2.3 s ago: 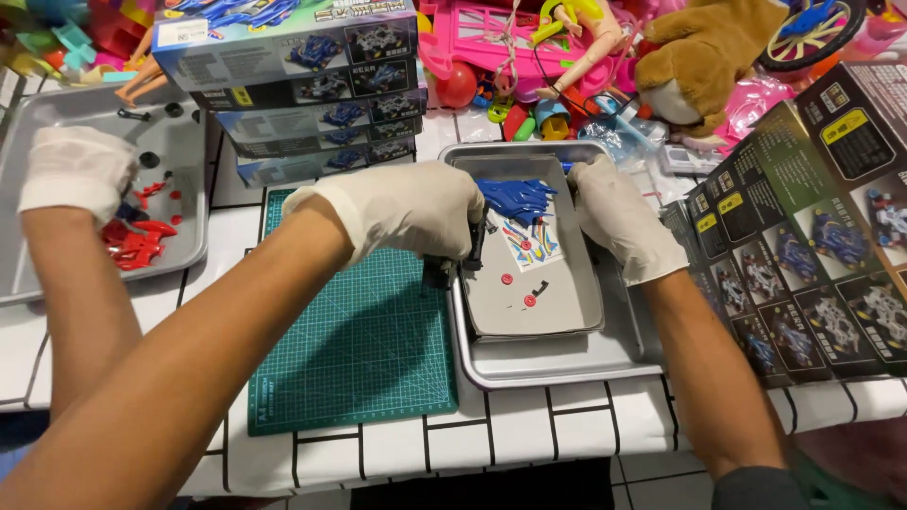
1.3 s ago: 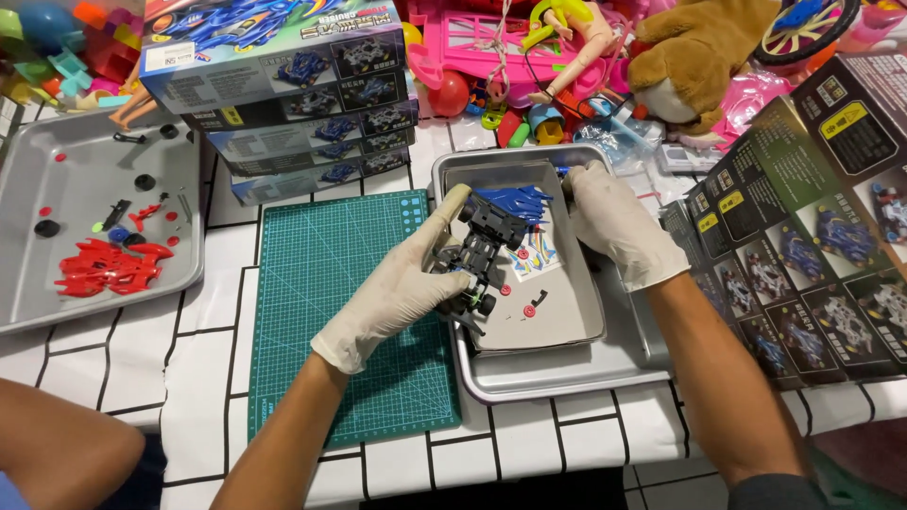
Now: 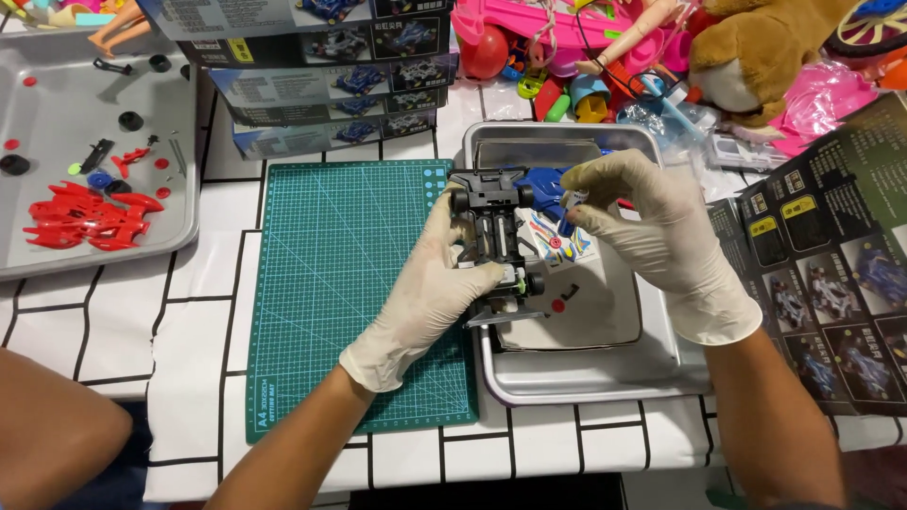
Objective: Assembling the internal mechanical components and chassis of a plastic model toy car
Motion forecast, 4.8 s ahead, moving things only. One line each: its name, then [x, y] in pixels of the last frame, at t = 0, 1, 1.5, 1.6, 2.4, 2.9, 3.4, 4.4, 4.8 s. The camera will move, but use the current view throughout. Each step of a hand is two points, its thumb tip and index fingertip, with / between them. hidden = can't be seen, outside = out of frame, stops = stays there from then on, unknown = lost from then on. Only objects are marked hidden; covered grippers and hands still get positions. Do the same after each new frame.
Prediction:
black toy car chassis: [495, 241] [507, 254] [504, 252] [504, 251] [514, 254] [510, 253] [512, 251] [492, 243] [495, 242]
blue and white AA battery: [570, 214] [521, 233] [504, 247] [506, 247] [509, 244] [500, 247] [500, 247] [482, 236] [486, 237]
blue and white AA battery: hidden [610, 158] [610, 158] [610, 158] [610, 158] [612, 159] [614, 159] [584, 180] [574, 203]
left hand: [487, 275]/[456, 181] [519, 280]/[521, 235] [517, 280]/[523, 229] [516, 285]/[523, 237] [517, 273]/[527, 245] [507, 273]/[510, 223] [507, 271]/[512, 227] [489, 256]/[498, 212] [490, 260]/[499, 222]
right hand: [558, 212]/[568, 182] [527, 255]/[538, 244] [516, 266]/[504, 251] [515, 267]/[506, 244] [528, 264]/[512, 254] [624, 178]/[612, 154] [627, 176]/[614, 172] [586, 190]/[592, 155] [574, 208]/[578, 191]

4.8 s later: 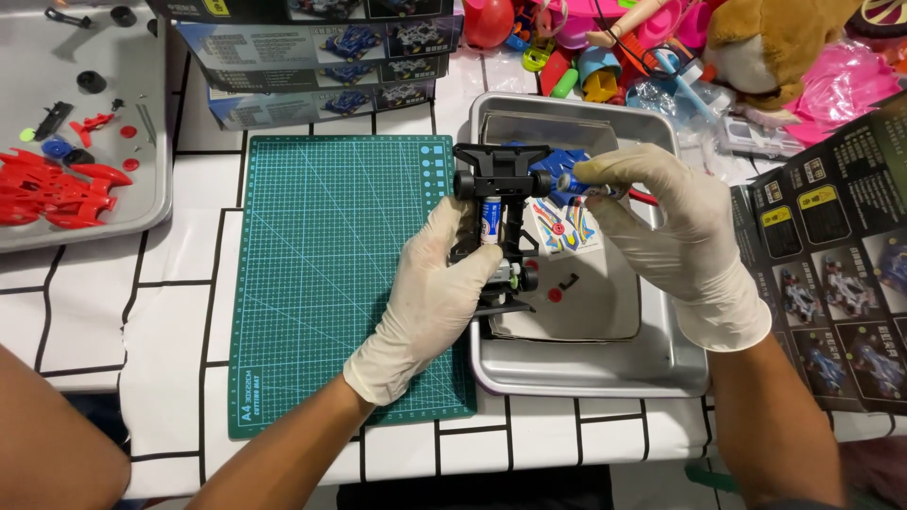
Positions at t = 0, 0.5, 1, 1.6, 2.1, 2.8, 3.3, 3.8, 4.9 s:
black toy car chassis: [500, 227] [511, 229] [522, 231] [524, 234] [536, 251] [545, 255] stops
blue and white AA battery: [490, 221] [502, 228] [515, 235] [517, 241] [525, 260] [532, 265] stops
blue and white AA battery: [588, 186] [562, 232] [545, 242] [536, 232] [543, 260] [550, 266] stops
left hand: [494, 246]/[505, 204] [505, 254]/[515, 211] [522, 259]/[524, 202] [524, 267]/[527, 205] [541, 282]/[535, 222] [544, 287]/[544, 222] [544, 289]/[547, 231] [544, 286]/[540, 218] [544, 289]/[541, 223]
right hand: [586, 191]/[594, 172] [562, 234]/[592, 201] [538, 250]/[555, 219] [532, 244]/[572, 177] [580, 238]/[604, 141] [567, 238]/[579, 169] [565, 241]/[572, 173] [571, 239]/[576, 173] [565, 243]/[571, 184]

